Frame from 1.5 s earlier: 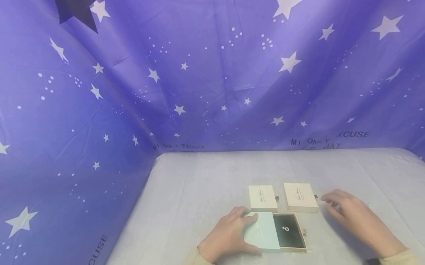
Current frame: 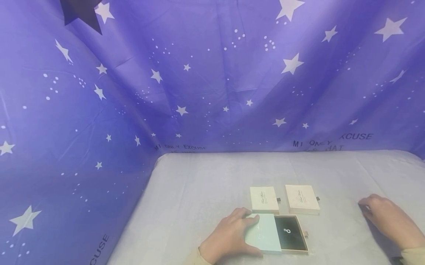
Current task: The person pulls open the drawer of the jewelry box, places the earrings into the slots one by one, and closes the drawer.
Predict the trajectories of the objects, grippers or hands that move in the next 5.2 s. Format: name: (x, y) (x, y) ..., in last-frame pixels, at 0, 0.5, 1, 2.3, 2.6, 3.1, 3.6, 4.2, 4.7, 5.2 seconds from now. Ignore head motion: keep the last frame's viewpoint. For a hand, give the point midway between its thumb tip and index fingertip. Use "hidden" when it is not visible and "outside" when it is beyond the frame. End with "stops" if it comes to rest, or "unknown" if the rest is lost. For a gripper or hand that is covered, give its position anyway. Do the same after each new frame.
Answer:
right hand: (371, 210) (371, 211) (372, 212) (350, 209) (341, 211) (327, 213) (315, 217) (300, 222) (294, 228) (296, 231)

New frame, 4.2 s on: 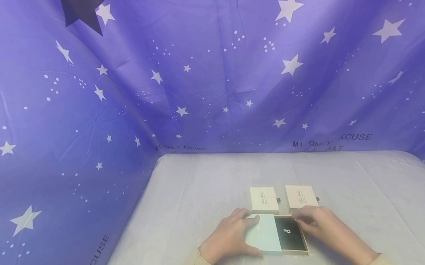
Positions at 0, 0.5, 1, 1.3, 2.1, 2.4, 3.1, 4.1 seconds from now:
small silver earring: hidden hidden hidden (288, 230) (279, 229) (280, 230) hidden (283, 232)
right hand: (300, 223) (294, 228) (296, 231) (293, 235) (289, 237) (287, 234) (290, 235) (289, 231)

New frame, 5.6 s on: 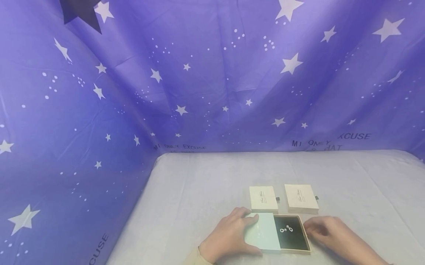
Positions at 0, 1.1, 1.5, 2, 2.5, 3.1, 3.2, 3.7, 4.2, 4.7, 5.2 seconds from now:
mint green jewelry box with drawer: (274, 233) (269, 233) (265, 233) (262, 232) (262, 232) (261, 231) (262, 231) (258, 230) (240, 215) (227, 208) (224, 206)
left hand: (266, 235) (266, 235) (266, 235) (266, 234) (266, 234) (266, 234) (266, 234) (262, 232) (244, 219) (231, 212) (228, 209)
right hand: (312, 233) (298, 234) (288, 234) (282, 231) (278, 226) (276, 234) (276, 235) (274, 234) (256, 221) (242, 212) (238, 210)

